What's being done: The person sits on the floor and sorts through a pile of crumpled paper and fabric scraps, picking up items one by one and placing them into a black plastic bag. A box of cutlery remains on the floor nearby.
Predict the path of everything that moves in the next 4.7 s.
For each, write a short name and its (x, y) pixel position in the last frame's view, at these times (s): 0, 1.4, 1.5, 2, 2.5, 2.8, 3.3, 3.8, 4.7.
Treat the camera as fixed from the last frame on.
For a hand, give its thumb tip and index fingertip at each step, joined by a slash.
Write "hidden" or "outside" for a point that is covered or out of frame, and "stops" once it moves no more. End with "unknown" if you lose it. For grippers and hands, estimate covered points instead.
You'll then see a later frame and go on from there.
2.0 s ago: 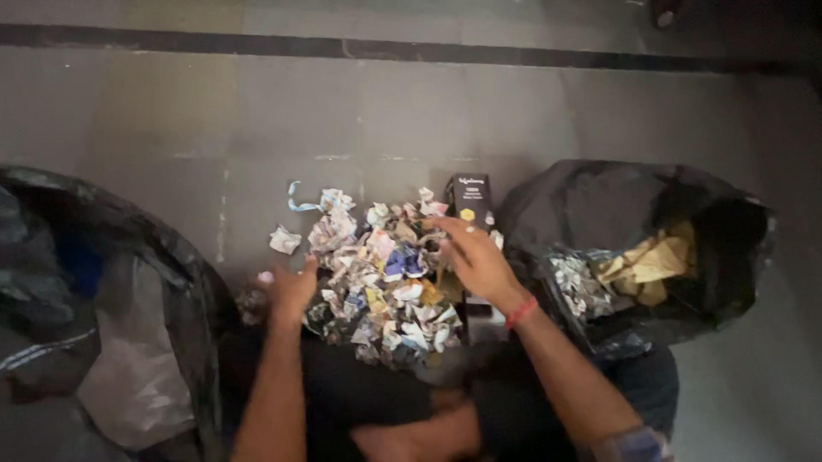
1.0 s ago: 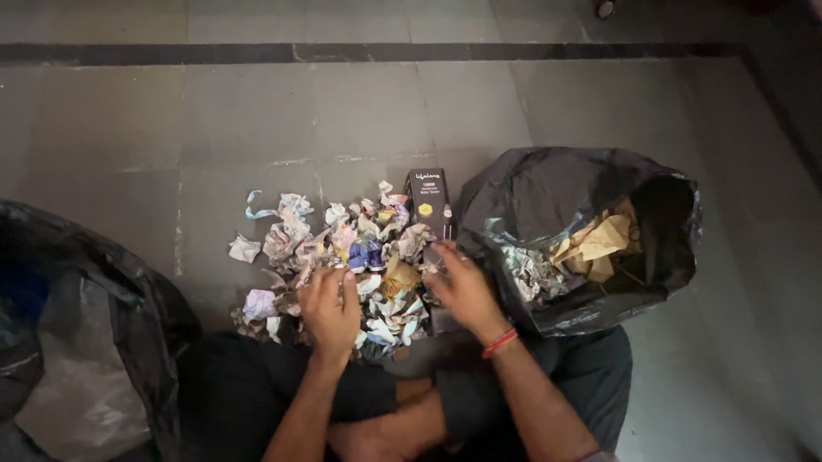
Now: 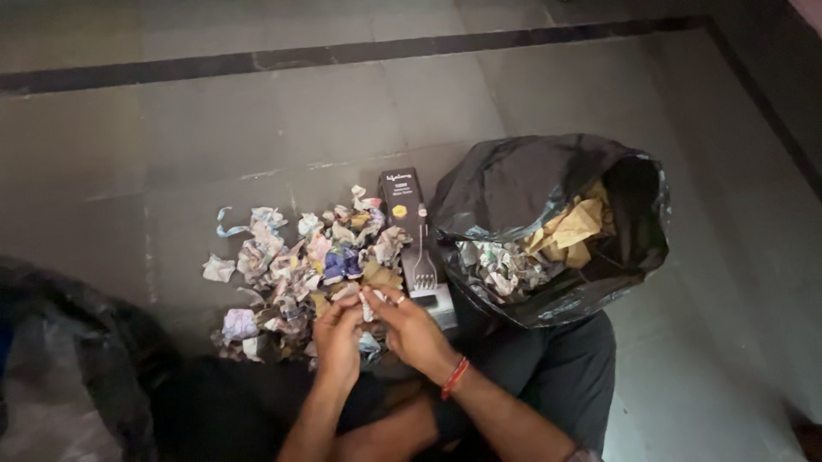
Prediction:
crumpled white printed paper: (372, 304) (492, 254) (530, 254) (530, 285) stops
tan paper piece: (381, 275) (381, 275) (381, 275) (381, 275) (377, 280) (390, 295) (540, 262) (531, 262) (516, 263)
yellow-brown paper scrap: hidden hidden hidden hidden hidden hidden hidden (366, 297) (403, 295)
left hand: (359, 307)/(361, 298) (395, 331)/(405, 313) (397, 329)/(405, 316) (343, 297)/(339, 292) (357, 296)/(350, 285) (385, 307)/(380, 294) (360, 303)/(361, 297) (373, 308)/(358, 285) (371, 313)/(367, 298)
right hand: (389, 321)/(365, 292) (502, 267)/(504, 254) (521, 263)/(528, 248) (439, 299)/(430, 287) (398, 282)/(397, 272) (399, 301)/(397, 282) (518, 261)/(530, 255) (479, 265)/(484, 262) (423, 299)/(425, 290)

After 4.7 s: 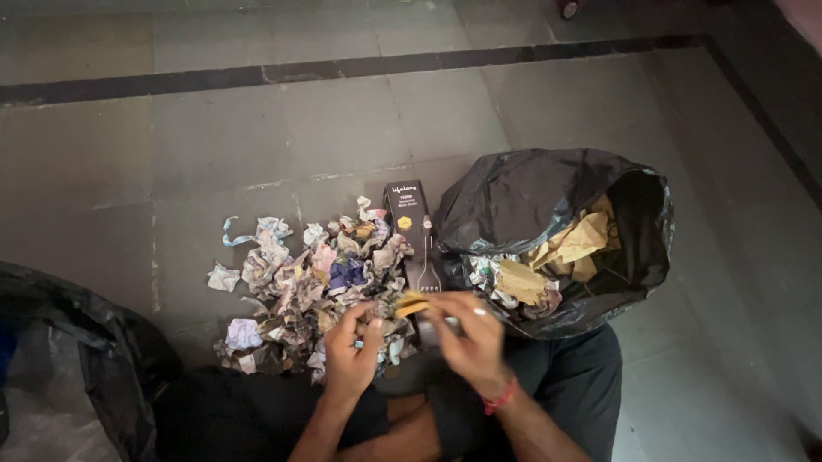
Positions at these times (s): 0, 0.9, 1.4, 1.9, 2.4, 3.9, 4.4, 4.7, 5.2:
yellow-brown paper scrap: (411, 305) (511, 278) stops
small grey-white paper scrap: hidden hidden (397, 330) (392, 326) (501, 293) hidden hidden hidden hidden
crumpled white and green paper: hidden hidden hidden hidden hidden (386, 315) (405, 301) (395, 312) (393, 310)
left hand: (378, 322)/(375, 307) (377, 314)/(374, 307) (392, 340)/(384, 323) (391, 326)/(392, 323) (369, 311)/(370, 314) (379, 326)/(380, 321) (356, 305)/(349, 291) (395, 321)/(392, 299) (381, 332)/(400, 311)
right hand: (431, 310)/(433, 300) (489, 292)/(496, 291) (404, 343)/(402, 306) (398, 340)/(388, 308) (486, 292)/(503, 277) (395, 331)/(391, 301) (417, 302)/(416, 292) (411, 304)/(408, 288) (411, 338)/(393, 309)

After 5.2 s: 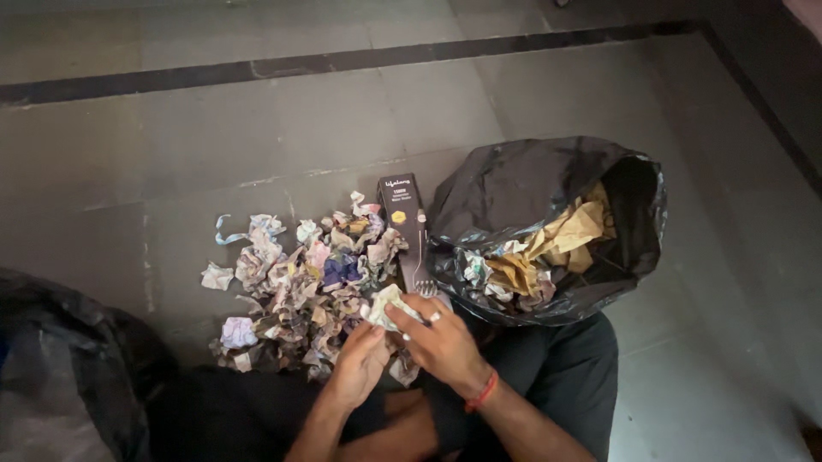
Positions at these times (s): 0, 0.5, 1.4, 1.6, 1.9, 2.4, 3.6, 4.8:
crumpled white and green paper: (390, 308) (501, 275) hidden hidden hidden hidden hidden hidden
left hand: (378, 330)/(398, 309) (441, 265)/(398, 234) (366, 292)/(370, 290) (343, 321)/(347, 319) (373, 320)/(374, 316) (372, 319)/(371, 315) (358, 314)/(358, 309) (352, 316)/(350, 307)
right hand: (408, 336)/(390, 307) (514, 284)/(506, 265) (511, 280)/(514, 251) (502, 304)/(507, 251) (499, 241)/(490, 210) (463, 220)/(479, 188) (394, 309)/(394, 301) (498, 268)/(506, 262)

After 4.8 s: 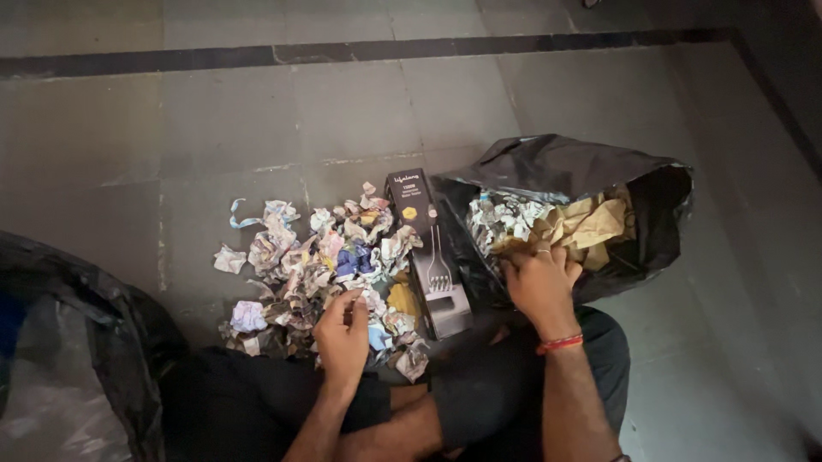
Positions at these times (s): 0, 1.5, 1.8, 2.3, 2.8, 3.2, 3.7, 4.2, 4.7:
small crumpled newspaper scrap: hidden (477, 266) (519, 249) hidden hidden hidden hidden hidden hidden
crumpled blue and white paper: (353, 261) (353, 261) (353, 261) (353, 261) (353, 261) (357, 263) (362, 284) (395, 327) (400, 307)
left hand: (361, 302)/(359, 292) (376, 306)/(373, 303) (359, 303)/(352, 289) (356, 309)/(353, 285) (343, 300)/(334, 274) (342, 300)/(334, 272) (337, 292)/(332, 289) (372, 314)/(372, 306) (401, 330)/(384, 291)
right hand: (507, 260)/(515, 255) (488, 268)/(487, 263) (505, 264)/(498, 253) (463, 286)/(454, 278) (429, 305)/(418, 294) (429, 305)/(417, 295) (425, 301)/(417, 285) (386, 340)/(380, 301) (403, 304)/(399, 291)

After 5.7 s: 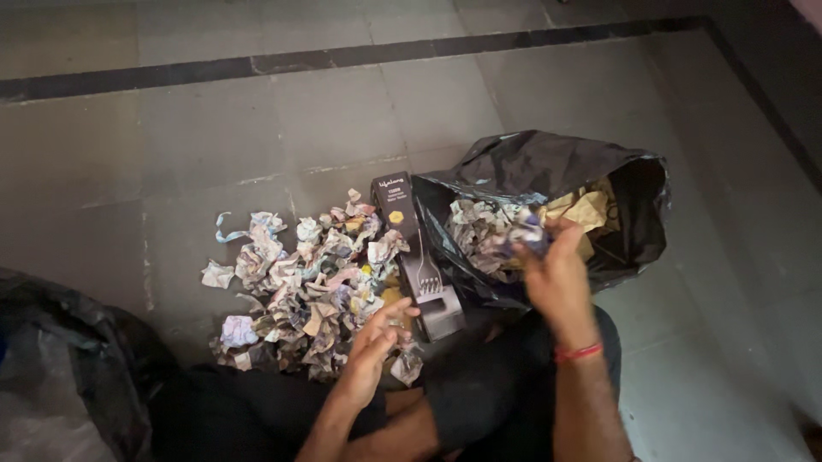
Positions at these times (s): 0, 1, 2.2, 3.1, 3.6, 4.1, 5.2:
crumpled blue and white paper: (529, 236) hidden (547, 260) stops
crumpled off-white paper: hidden hidden (394, 303) (399, 318) (485, 236) hidden hidden
left hand: (392, 329)/(409, 302) (351, 304)/(354, 295) (389, 316)/(387, 309) (392, 315)/(389, 302) (350, 299)/(351, 297) (391, 328)/(385, 313) (382, 310)/(388, 305)
right hand: (517, 249)/(542, 227) (536, 254)/(532, 240) (402, 319)/(393, 301) (413, 322)/(394, 303) (488, 237)/(491, 231) (488, 261)/(482, 251) (399, 323)/(390, 306)

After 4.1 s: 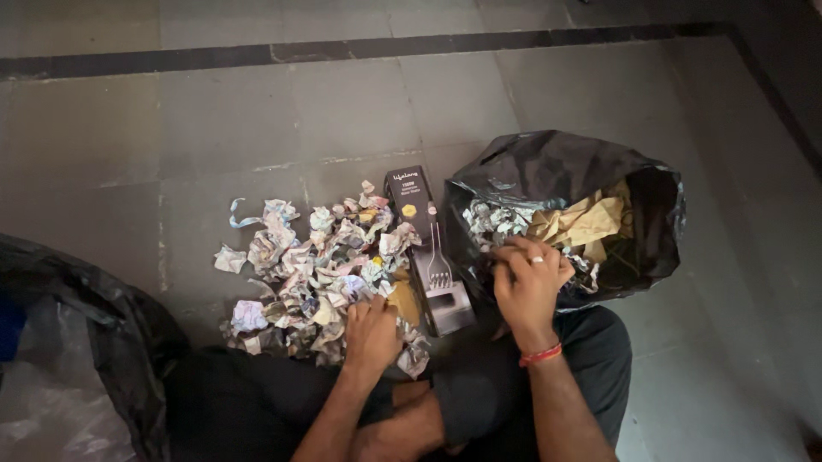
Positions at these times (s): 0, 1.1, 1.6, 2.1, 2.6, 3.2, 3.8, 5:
small cream paper scrap: hidden (404, 313) (489, 256) hidden hidden hidden hidden hidden
small white paper scrap: hidden hidden hidden (404, 311) (406, 307) (403, 311) (519, 249) hidden
left hand: (398, 326)/(393, 311) (391, 307)/(397, 303) (396, 313)/(401, 304) (405, 322)/(394, 303) (406, 317)/(401, 315) (404, 316)/(407, 314) (392, 313)/(395, 308) (369, 310)/(376, 315)
right hand: (502, 265)/(497, 255) (409, 322)/(401, 305) (484, 259)/(489, 253) (504, 257)/(497, 244) (435, 312)/(429, 289) (419, 322)/(406, 308) (523, 256)/(516, 249) (423, 330)/(428, 292)

